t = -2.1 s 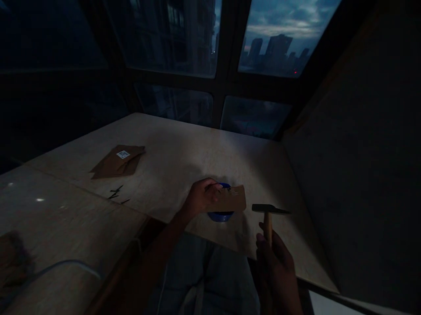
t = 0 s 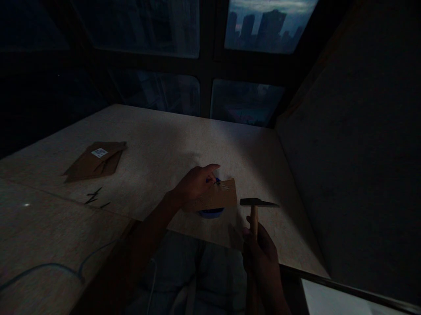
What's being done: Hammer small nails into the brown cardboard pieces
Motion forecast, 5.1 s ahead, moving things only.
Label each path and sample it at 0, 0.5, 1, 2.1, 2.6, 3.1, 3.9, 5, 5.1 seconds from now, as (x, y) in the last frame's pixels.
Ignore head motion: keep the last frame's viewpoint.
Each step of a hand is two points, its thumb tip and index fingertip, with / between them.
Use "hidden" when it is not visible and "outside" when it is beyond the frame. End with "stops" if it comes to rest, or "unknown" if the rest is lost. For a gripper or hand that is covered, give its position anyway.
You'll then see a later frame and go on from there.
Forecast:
hammer with wooden handle: (254, 227) (254, 227) (253, 213) (248, 213) (244, 209) (246, 207) (247, 194) (239, 198) (240, 197)
left hand: (212, 183)/(222, 169) (214, 183)/(224, 174) (216, 184)/(225, 171) (215, 182)/(219, 180) (216, 182)/(220, 180) (216, 185)/(218, 178) (216, 186)/(216, 178) (217, 189)/(223, 178) (220, 189)/(225, 181)
right hand: (245, 227)/(243, 220) (245, 227)/(244, 220) (244, 209)/(245, 203) (240, 208)/(240, 204) (236, 199)/(234, 202) (240, 198)/(237, 203) (237, 194)/(232, 197) (232, 193)/(228, 188) (231, 193)/(228, 186)

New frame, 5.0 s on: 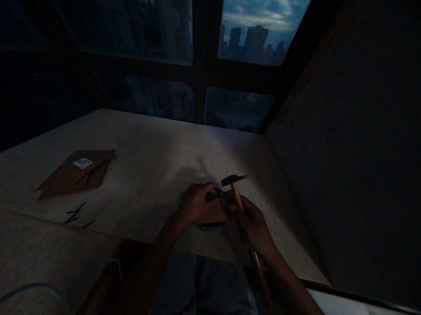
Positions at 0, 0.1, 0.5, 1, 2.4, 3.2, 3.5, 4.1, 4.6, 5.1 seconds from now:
hammer with wooden handle: (240, 208) (241, 208) (242, 208) (243, 208) (251, 213) (263, 236) (265, 216) (256, 213) (253, 214) (251, 217)
rectangular brown cardboard piece: (210, 210) (210, 210) (210, 210) (210, 210) (210, 210) (210, 210) (210, 207) (220, 205) (213, 209) (213, 209)
left hand: (216, 199)/(221, 187) (219, 199)/(223, 190) (219, 195)/(221, 196) (218, 195)/(219, 196) (207, 194)/(210, 193) (175, 207)/(176, 212) (216, 201)/(218, 192) (214, 186)/(211, 190) (203, 192)/(201, 194) (200, 193)/(203, 193)
right hand: (232, 204)/(227, 197) (232, 204)/(227, 196) (232, 203)/(230, 197) (233, 204)/(230, 198) (243, 211)/(239, 202) (257, 236)/(255, 227) (262, 219)/(260, 210) (255, 216)/(249, 202) (255, 217)/(247, 202) (245, 204)/(242, 198)

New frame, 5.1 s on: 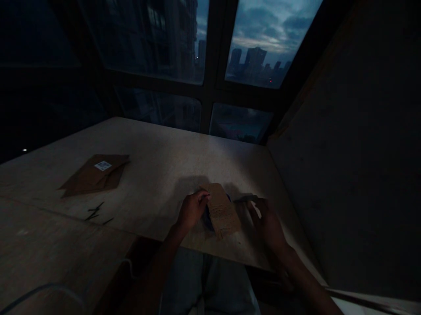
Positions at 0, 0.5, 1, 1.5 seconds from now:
hammer with wooden handle: (255, 218) (259, 227) stops
rectangular brown cardboard piece: (222, 210) (219, 214) (217, 231) (201, 249)
left hand: (209, 196)/(212, 196) (211, 196)/(210, 198) (203, 207)/(205, 208) (183, 228)/(196, 219)
right hand: (250, 207)/(246, 202) (229, 214)/(231, 209) (227, 229)/(227, 231) (209, 244)/(206, 241)

